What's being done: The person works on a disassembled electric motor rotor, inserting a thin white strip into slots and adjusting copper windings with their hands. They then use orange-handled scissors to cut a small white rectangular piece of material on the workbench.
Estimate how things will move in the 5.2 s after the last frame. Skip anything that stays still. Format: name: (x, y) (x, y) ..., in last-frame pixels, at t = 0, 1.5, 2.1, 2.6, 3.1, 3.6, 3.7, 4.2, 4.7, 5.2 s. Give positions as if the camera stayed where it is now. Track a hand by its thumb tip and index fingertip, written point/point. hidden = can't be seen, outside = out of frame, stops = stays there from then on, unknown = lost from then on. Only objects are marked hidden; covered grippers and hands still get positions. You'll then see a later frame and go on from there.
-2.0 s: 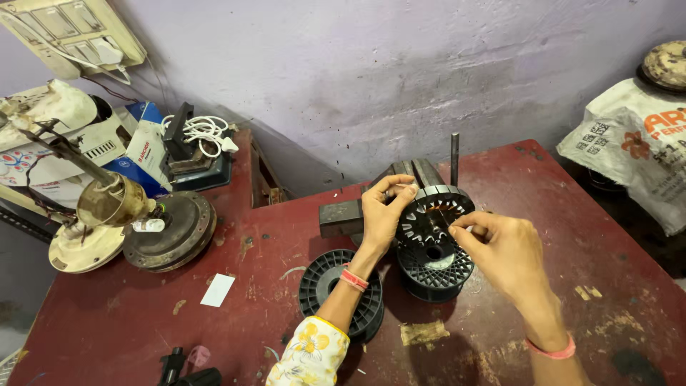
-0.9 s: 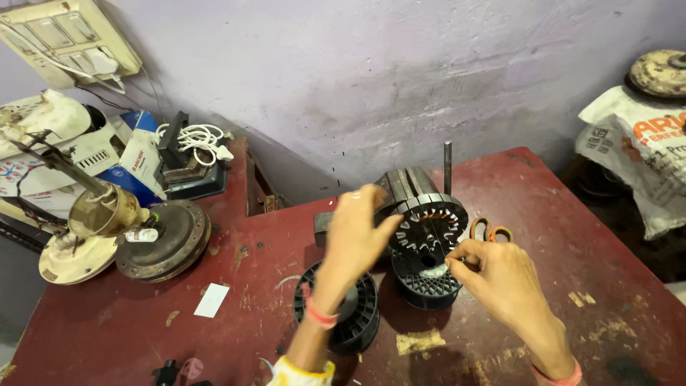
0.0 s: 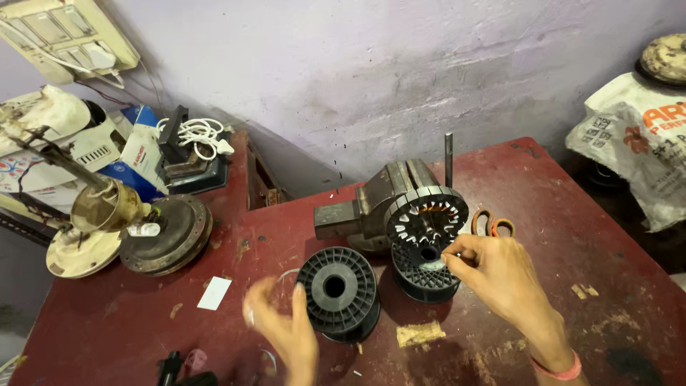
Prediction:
thin copper wire: (438, 244) (443, 237) (412, 209) (412, 195) (420, 181) (422, 187) (423, 188) (425, 192) (418, 208) (414, 208)
left hand: (299, 294)/(273, 285) (423, 242)/(422, 237) (419, 239)/(428, 239) (417, 242)/(386, 221) (397, 175)/(402, 163) (407, 186)/(410, 169) (411, 190)/(408, 170) (398, 193)/(398, 173) (399, 199)/(397, 179) (394, 198)/(399, 183)
right hand: (446, 256)/(448, 257) (469, 243)/(463, 243) (404, 183)/(407, 174) (417, 175)/(422, 167) (429, 171)/(434, 167) (433, 182)/(440, 175) (435, 183)/(441, 178) (439, 196)/(440, 185) (426, 215)/(426, 206) (422, 215)/(423, 206)

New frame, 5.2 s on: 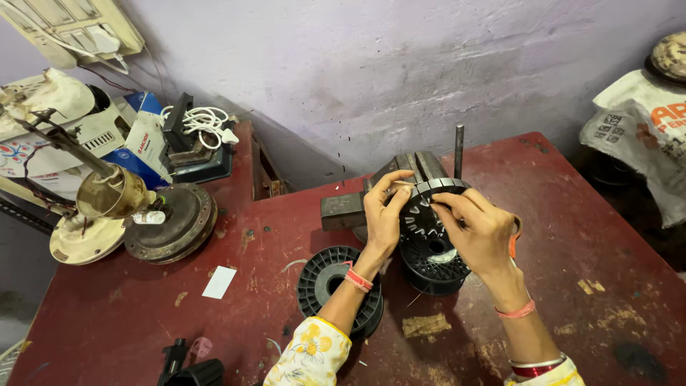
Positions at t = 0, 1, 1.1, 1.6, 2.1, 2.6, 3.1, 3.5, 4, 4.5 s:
thin copper wire: (428, 199) (450, 209) (450, 212) (443, 230) (443, 234) (441, 239) (443, 241) (440, 241) (437, 244) (436, 250)
left hand: (407, 189)/(412, 175) (415, 187)/(418, 176) (418, 189)/(417, 177) (427, 196)/(416, 172) (435, 202)/(413, 167) (435, 199)/(407, 173) (434, 202)/(415, 175) (433, 207)/(423, 177) (435, 206)/(411, 178) (428, 202)/(409, 173)
right hand: (437, 205)/(438, 196) (470, 219)/(467, 197) (473, 225)/(470, 203) (461, 251)/(455, 239) (459, 258)/(454, 247) (456, 265)/(451, 254) (456, 272)/(450, 260) (451, 271)/(445, 261) (445, 276)/(440, 268) (445, 284)/(440, 275)

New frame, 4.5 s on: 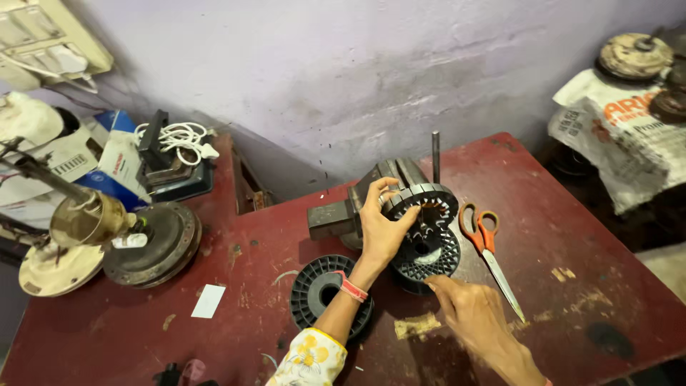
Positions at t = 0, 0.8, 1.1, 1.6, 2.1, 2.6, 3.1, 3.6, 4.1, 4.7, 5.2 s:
orange-handled scissors: (489, 257) (489, 257) (489, 257) (489, 257) (489, 257) (496, 259) (484, 259) (556, 233) (438, 272) (416, 301) (404, 303)
white insulation paper: (208, 301) (208, 301) (208, 301) (208, 301) (205, 302) (214, 299) (213, 277) (363, 232) (364, 240) (374, 244) (381, 247)
left hand: (415, 209)/(394, 182) (387, 267)/(368, 253) (376, 293)/(356, 270) (320, 297)/(305, 266) (236, 316)/(219, 305) (224, 309)/(200, 294) (215, 283)/(203, 282) (365, 241)/(363, 234) (363, 246)/(366, 252) (365, 257)/(379, 264) (376, 259)/(382, 274)
right hand: (435, 288)/(430, 280) (432, 283)/(428, 271) (431, 285)/(428, 273) (443, 291)/(441, 271) (495, 238)/(482, 218) (503, 242)/(469, 225) (506, 236)/(492, 231) (587, 243)/(565, 230) (431, 326)/(425, 312) (423, 347)/(417, 326) (419, 350)/(399, 328)

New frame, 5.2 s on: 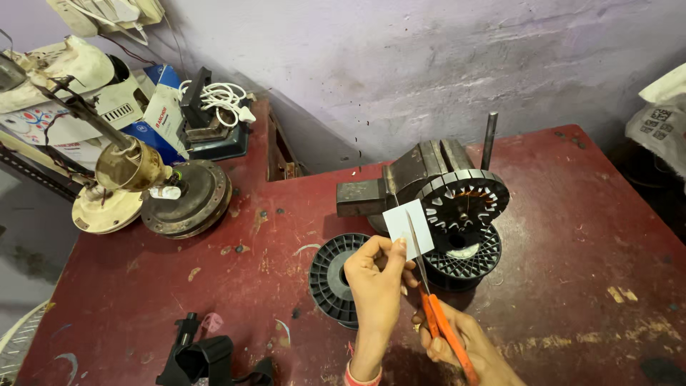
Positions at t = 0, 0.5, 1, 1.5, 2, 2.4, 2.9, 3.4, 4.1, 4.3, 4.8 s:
orange-handled scissors: (427, 292) (427, 287) (428, 287) (428, 288) (426, 292) (425, 296) (426, 298) (419, 290) (412, 257) (408, 247) (408, 248)
white insulation paper: (408, 228) (411, 228) (410, 230) (408, 229) (405, 228) (403, 229) (406, 231) (400, 228) (397, 209) (391, 200) (398, 212)
left hand: (401, 241)/(406, 257) (403, 241)/(410, 252) (404, 242)/(409, 253) (404, 242)/(408, 254) (399, 241)/(402, 255) (399, 241)/(403, 252) (401, 244)/(405, 253) (391, 225)/(396, 229) (389, 204)/(394, 211) (384, 194)/(388, 200) (391, 205)/(392, 213)
right hand: (434, 341)/(415, 315) (438, 334)/(416, 322) (440, 333)/(415, 322) (440, 333)/(418, 328) (434, 340)/(427, 339) (426, 345)/(429, 352) (424, 343)/(432, 355) (418, 331)/(423, 331) (410, 292)/(417, 309) (406, 282)/(415, 299) (411, 276)/(415, 298)

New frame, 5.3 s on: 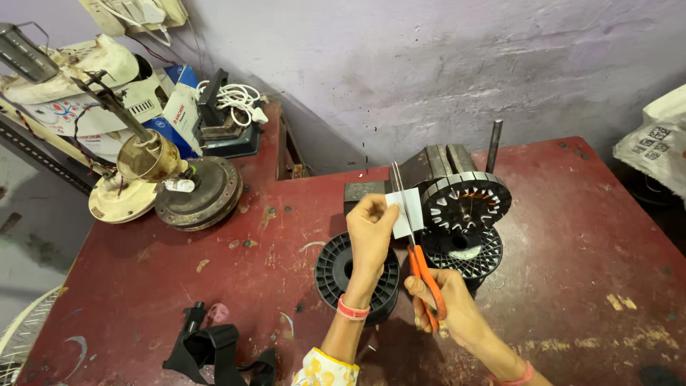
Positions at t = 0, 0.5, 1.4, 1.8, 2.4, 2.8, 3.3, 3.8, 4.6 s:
orange-handled scissors: (414, 246) (404, 248) (403, 246) (405, 236) (407, 243) (429, 248) (430, 243) (433, 257) (419, 259)
white insulation paper: (404, 212) (395, 215) (392, 210) (395, 211) (394, 210) (374, 205) (368, 223) (384, 215) (403, 222)
left hand: (398, 204)/(394, 205) (390, 214)/(400, 187) (393, 217)/(406, 201) (395, 220)/(409, 209) (394, 221)/(408, 200) (376, 203)/(384, 204) (362, 214)/(362, 211) (378, 217)/(377, 199) (394, 225)/(391, 222)
right hand: (411, 278)/(414, 296) (402, 282)/(409, 299) (400, 278)/(404, 294) (403, 264)/(407, 286) (402, 273)/(408, 291) (427, 284)/(424, 291) (425, 280)/(427, 286) (431, 292)/(425, 292) (420, 298)/(414, 295)

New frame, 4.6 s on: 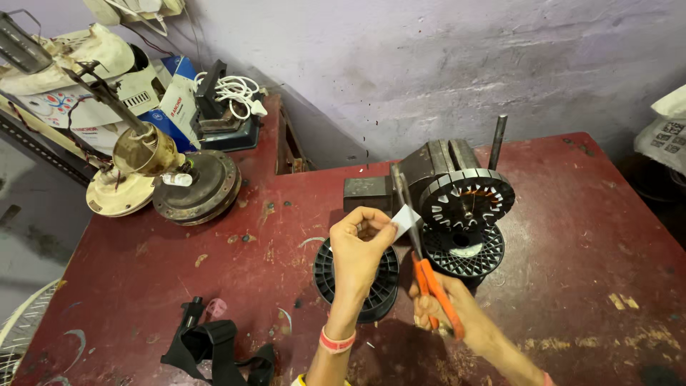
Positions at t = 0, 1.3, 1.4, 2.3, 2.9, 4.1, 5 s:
orange-handled scissors: (419, 257) (421, 258) (420, 259) (417, 266) (414, 264) (418, 271) (420, 273)
white insulation paper: (403, 221) (382, 219) (383, 219) (389, 214) (391, 213) stops
left hand: (393, 223)/(391, 220) (384, 225)/(383, 205) (385, 223)/(380, 197) (390, 219)/(372, 183) (395, 217)/(377, 188) (395, 219)/(380, 190) (398, 220)/(387, 196)
right hand: (420, 297)/(414, 294) (422, 294)/(416, 296) (421, 298)/(415, 296) (422, 305)/(413, 302) (421, 303)/(407, 301) (416, 310)/(420, 317) (408, 309)/(418, 318)

